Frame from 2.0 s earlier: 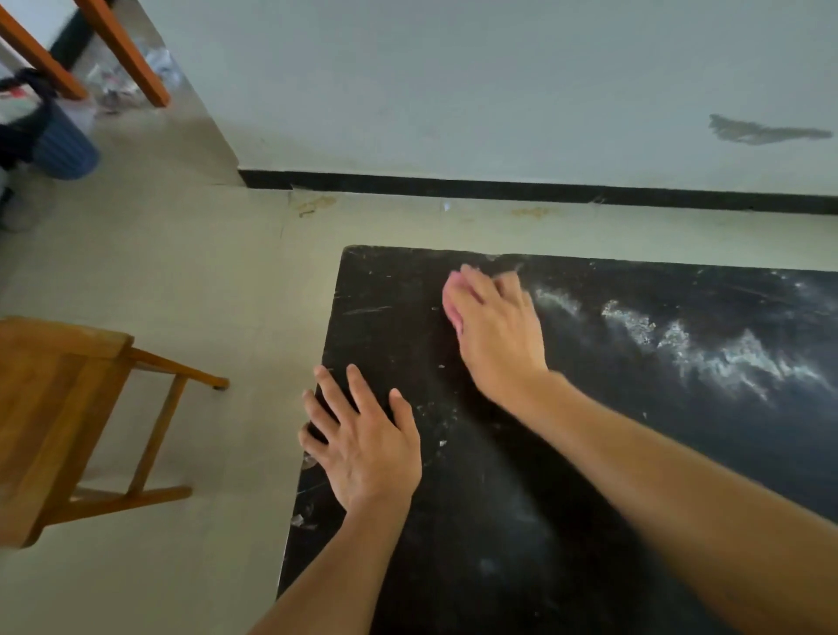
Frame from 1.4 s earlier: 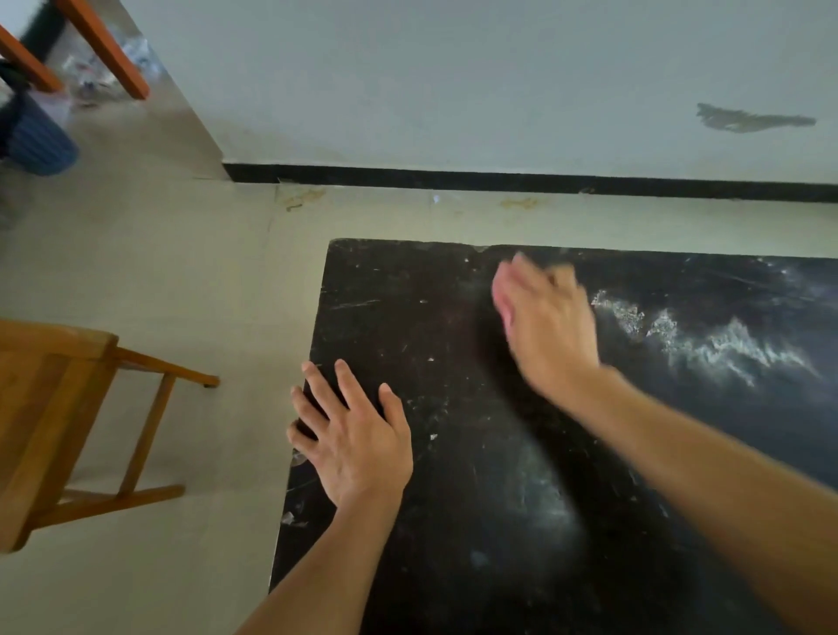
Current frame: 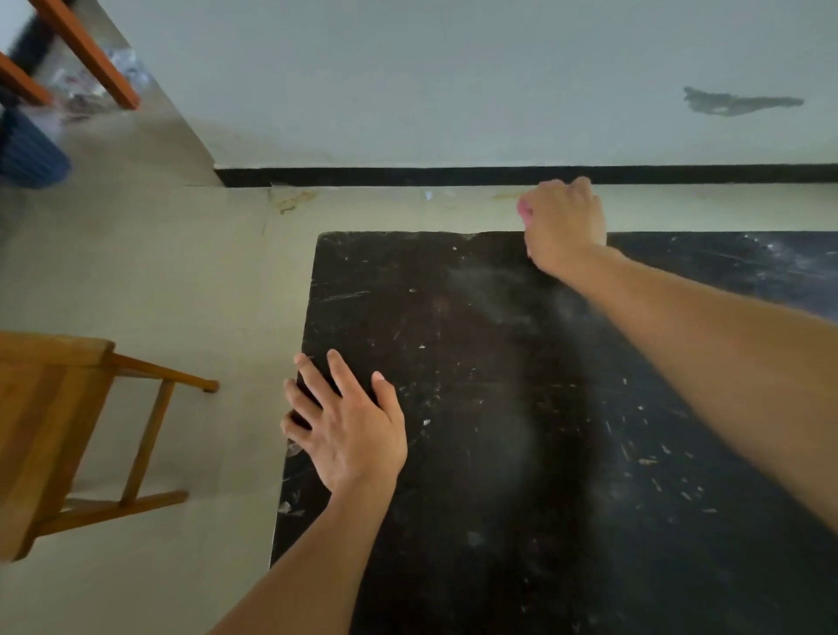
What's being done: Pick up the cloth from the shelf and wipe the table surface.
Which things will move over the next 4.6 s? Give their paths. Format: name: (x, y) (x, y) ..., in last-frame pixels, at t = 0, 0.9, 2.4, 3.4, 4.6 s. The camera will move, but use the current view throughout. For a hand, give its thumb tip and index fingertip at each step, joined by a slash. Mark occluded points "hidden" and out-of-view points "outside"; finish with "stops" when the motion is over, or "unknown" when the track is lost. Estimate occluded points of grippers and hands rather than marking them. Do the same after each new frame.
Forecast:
pink cloth: (525, 211) (645, 218) (715, 448) (705, 248) (702, 265)
left hand: (376, 378)/(330, 357) (540, 386)/(498, 348) (538, 385)/(498, 347) (634, 398)/(576, 361) (620, 398)/(569, 366)
right hand: (545, 223)/(537, 223) (669, 231)/(651, 235) (730, 485)/(715, 437) (717, 252)/(705, 259) (717, 256)/(700, 260)

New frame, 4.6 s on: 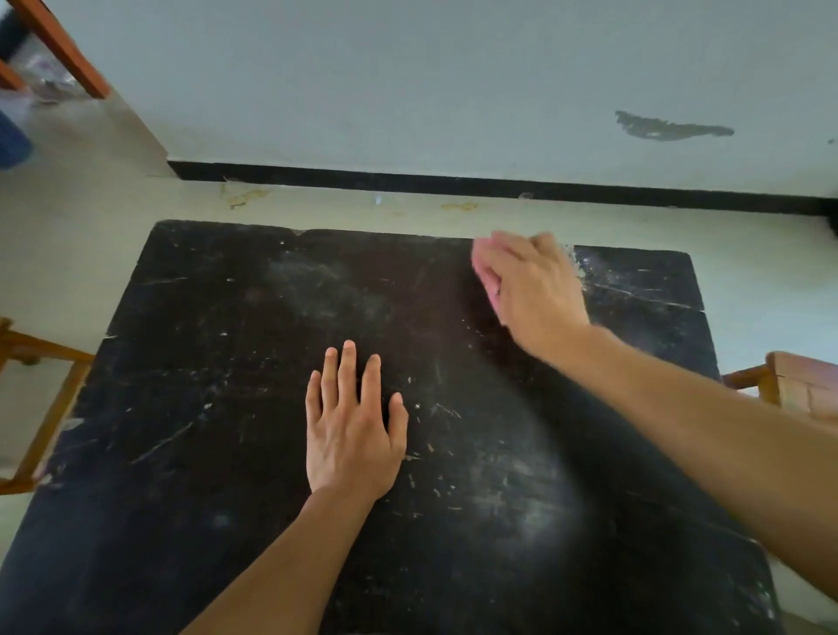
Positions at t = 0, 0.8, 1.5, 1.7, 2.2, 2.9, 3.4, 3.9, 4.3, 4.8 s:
pink cloth: (487, 272) (569, 448) (578, 264) (603, 242) (574, 236) (505, 339) (517, 257) (578, 409) (699, 366) (669, 327)
left hand: (394, 395)/(367, 363) (466, 390)/(439, 353) (472, 390)/(435, 358) (470, 389)/(435, 360) (469, 388)/(433, 358) (471, 388)/(436, 359) (470, 390)/(436, 361) (472, 388)/(436, 350) (471, 391)/(438, 356) (471, 392)/(437, 359)
right hand: (497, 264)/(488, 268) (581, 486)/(560, 438) (585, 270)/(578, 266) (628, 237)/(612, 254) (587, 232)/(578, 242) (518, 366)/(498, 336) (536, 280)/(513, 259) (590, 456)/(574, 404) (718, 375)/(684, 373) (690, 343)/(665, 328)

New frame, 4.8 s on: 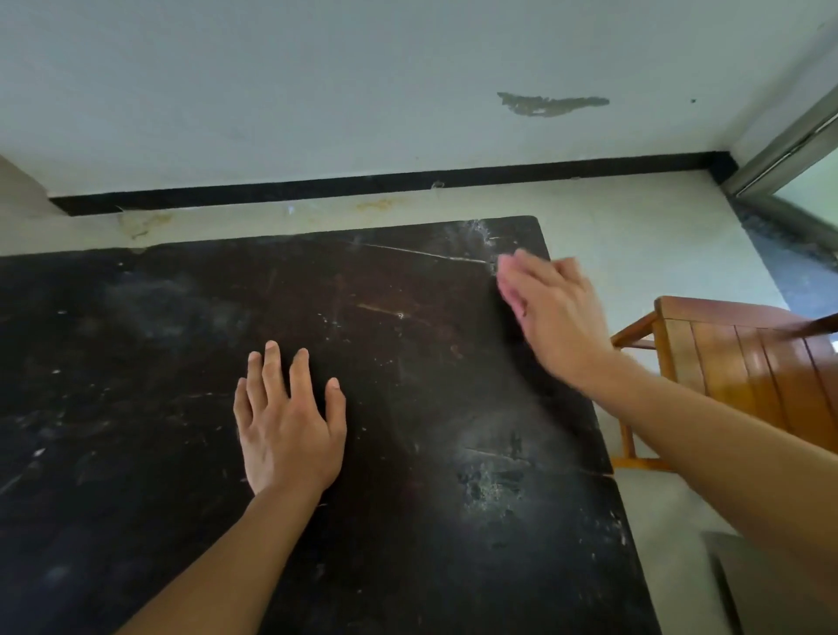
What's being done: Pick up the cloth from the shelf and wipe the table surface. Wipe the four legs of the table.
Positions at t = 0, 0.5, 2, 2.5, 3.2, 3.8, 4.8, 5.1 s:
pink cloth: (509, 285) (469, 274) (343, 321) (370, 238) (495, 292) outside outside outside
left hand: (327, 382)/(294, 355) (330, 383)/(297, 352) (330, 380)/(294, 357) (325, 383)/(284, 360) (327, 379)/(283, 349) (316, 554)/(305, 499) outside outside
right hand: (529, 297)/(506, 287) (505, 292)/(468, 276) (375, 318)/(346, 325) (400, 235)/(386, 258) (515, 326)/(493, 290) outside outside outside

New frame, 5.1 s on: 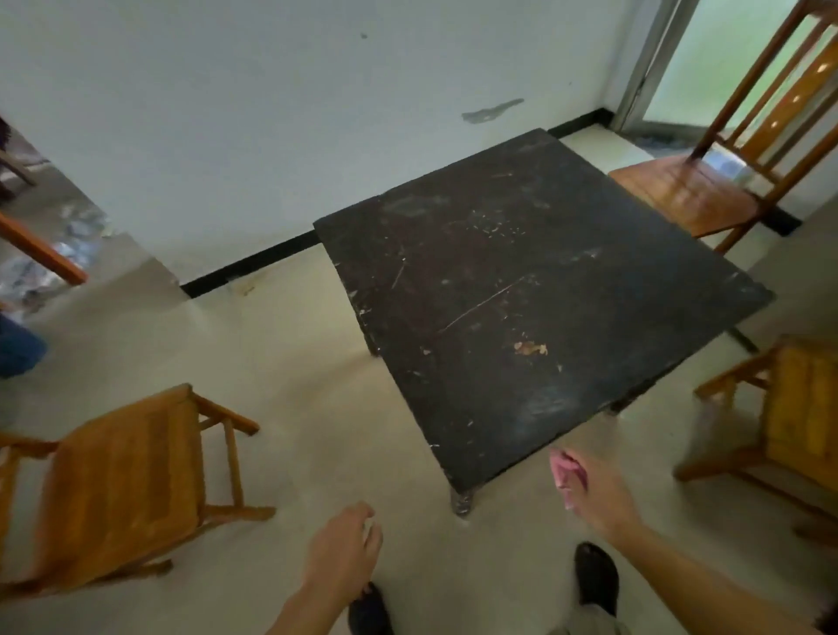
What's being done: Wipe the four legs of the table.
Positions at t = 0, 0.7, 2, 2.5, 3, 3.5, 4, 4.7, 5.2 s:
pink cloth: (566, 474) outside (426, 508) (482, 529) (420, 511) (452, 511) (489, 529) (458, 514) (467, 517)
left hand: (377, 512)/(374, 499) (337, 575)/(344, 559) (441, 477)/(450, 450) (444, 477)/(452, 448) (443, 475)/(452, 447) (443, 476)/(452, 446) (444, 477)/(451, 448) (444, 475)/(447, 448) (441, 479)/(442, 452)
right hand: (561, 468)/(563, 486) outside (426, 512)/(429, 501) (481, 524)/(481, 519) (418, 511)/(424, 501) (453, 511)/(460, 504) (494, 531)/(498, 522) (468, 514)/(474, 508) (473, 516)/(480, 510)

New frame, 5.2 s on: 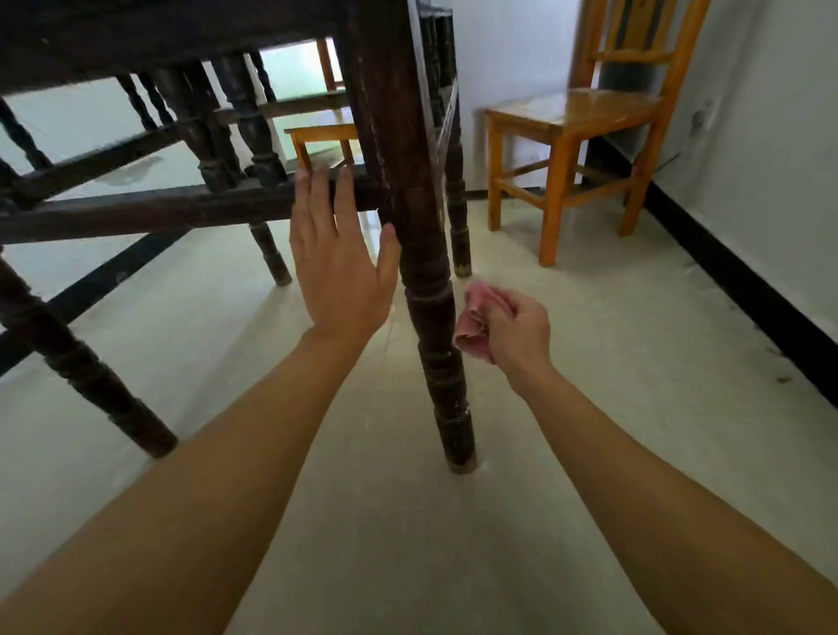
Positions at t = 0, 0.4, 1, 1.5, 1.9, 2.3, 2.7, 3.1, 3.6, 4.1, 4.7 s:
pink cloth: (477, 319) (484, 373) (415, 368) (450, 393) (470, 382) (429, 432) (481, 370) (459, 419) (447, 450) (469, 418) (468, 431)
left hand: (386, 218)/(345, 177) (429, 283)/(406, 271) (424, 279)/(403, 275) (442, 294)/(415, 272) (443, 293)/(415, 267) (443, 294)/(414, 270) (457, 320)/(422, 281) (456, 320)/(419, 280) (458, 325)/(417, 279) (458, 351)/(430, 328) (462, 363)/(434, 337)
right hand: (481, 296)/(478, 285) (487, 346)/(480, 346) (405, 380)/(404, 367) (449, 375)/(454, 367) (476, 367)/(472, 360) (428, 430)/(425, 416) (486, 357)/(485, 348) (461, 404)/(461, 404) (443, 451)/(436, 444) (471, 408)/(469, 404) (465, 426)/(468, 425)

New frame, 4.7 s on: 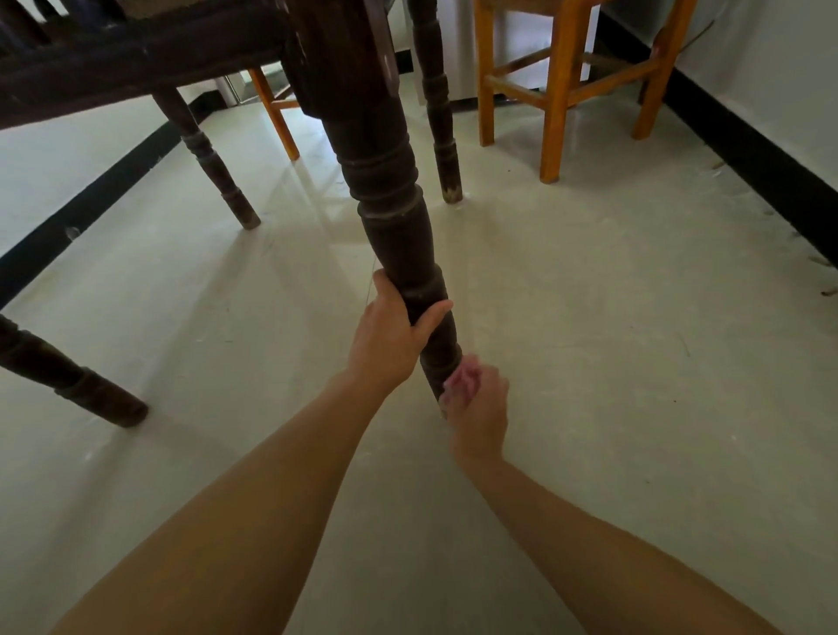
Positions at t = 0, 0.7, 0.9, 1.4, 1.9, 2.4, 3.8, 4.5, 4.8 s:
pink cloth: (462, 381) (461, 399) (459, 430) (438, 463) (434, 454) (523, 515) hidden hidden hidden
left hand: (448, 302)/(411, 271) (449, 309)/(393, 242) (453, 304)/(386, 246) (452, 307)/(398, 264) (448, 315)/(392, 268) (425, 412)/(408, 367) unknown
right hand: (458, 376)/(462, 375) (458, 395)/(462, 383) (450, 417)/(451, 419) (440, 454)/(431, 441) (438, 448)/(436, 433) (529, 499)/(514, 515) unknown

